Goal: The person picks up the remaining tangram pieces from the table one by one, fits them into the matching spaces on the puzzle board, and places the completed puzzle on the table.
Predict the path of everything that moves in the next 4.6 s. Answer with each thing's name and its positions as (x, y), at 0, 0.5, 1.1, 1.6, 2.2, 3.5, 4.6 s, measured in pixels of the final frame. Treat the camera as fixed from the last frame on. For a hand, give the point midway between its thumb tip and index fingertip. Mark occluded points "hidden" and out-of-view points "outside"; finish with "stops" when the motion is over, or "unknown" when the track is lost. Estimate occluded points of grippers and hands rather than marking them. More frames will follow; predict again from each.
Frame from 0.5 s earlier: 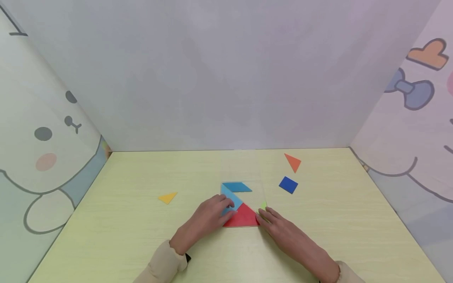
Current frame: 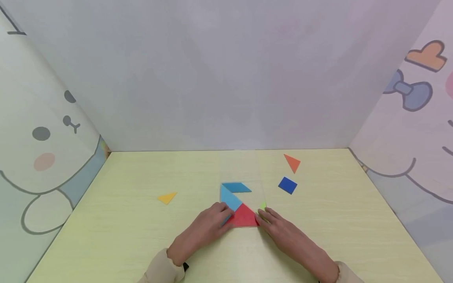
right hand: (265, 227) (264, 227) (264, 225) (272, 212) (279, 201) (293, 187) (292, 188)

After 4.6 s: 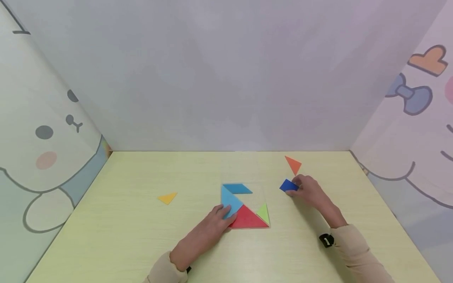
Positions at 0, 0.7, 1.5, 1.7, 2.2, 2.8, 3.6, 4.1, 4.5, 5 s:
dark blue square tangram piece: (289, 187) (288, 187) (287, 188) (285, 188) (279, 191) (271, 195) (261, 197) (257, 199) (255, 201) (254, 202)
right hand: (293, 190) (293, 189) (293, 186) (291, 187) (284, 189) (276, 193) (266, 195) (262, 197) (260, 200) (259, 201)

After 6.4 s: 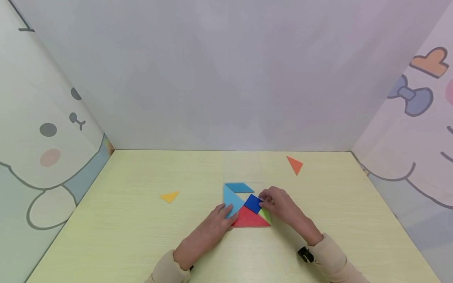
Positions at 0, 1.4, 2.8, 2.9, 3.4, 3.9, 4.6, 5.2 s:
left hand: (236, 225) (236, 224) (234, 221) (232, 218) (220, 209) (202, 201) (183, 198) (175, 198)
right hand: (261, 205) (258, 206) (262, 206) (263, 207) (265, 211) (265, 217) (262, 223) (264, 223)

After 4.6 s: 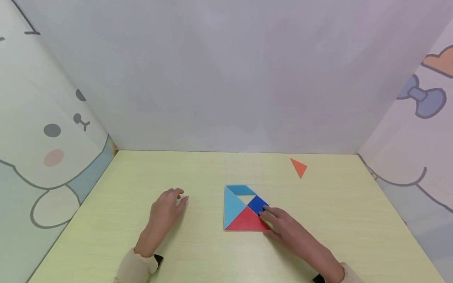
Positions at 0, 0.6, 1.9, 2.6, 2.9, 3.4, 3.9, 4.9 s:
small yellow triangle tangram piece: (172, 198) (172, 198) (170, 197) (170, 199) (170, 199) (171, 200) (174, 201) (184, 204)
left hand: (183, 199) (175, 200) (168, 203) (168, 203) (169, 204) (170, 203) (172, 206) (181, 206)

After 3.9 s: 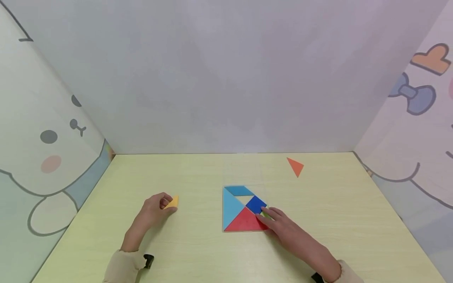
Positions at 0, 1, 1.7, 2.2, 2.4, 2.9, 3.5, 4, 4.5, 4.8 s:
small yellow triangle tangram piece: (173, 204) (183, 206) (199, 206) (208, 204) (212, 203) (223, 202) (231, 201) (235, 198) (238, 198) (241, 198)
left hand: (171, 209) (180, 208) (196, 207) (206, 204) (210, 204) (222, 202) (230, 201) (234, 199) (237, 198) (241, 198)

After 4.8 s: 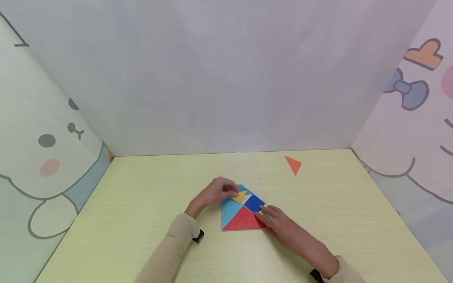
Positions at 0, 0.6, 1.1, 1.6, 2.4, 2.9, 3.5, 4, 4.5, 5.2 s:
left hand: (239, 197) (243, 196) (245, 196) (246, 197) (247, 200) (246, 198) (245, 198) (242, 196) (236, 196) (229, 208)

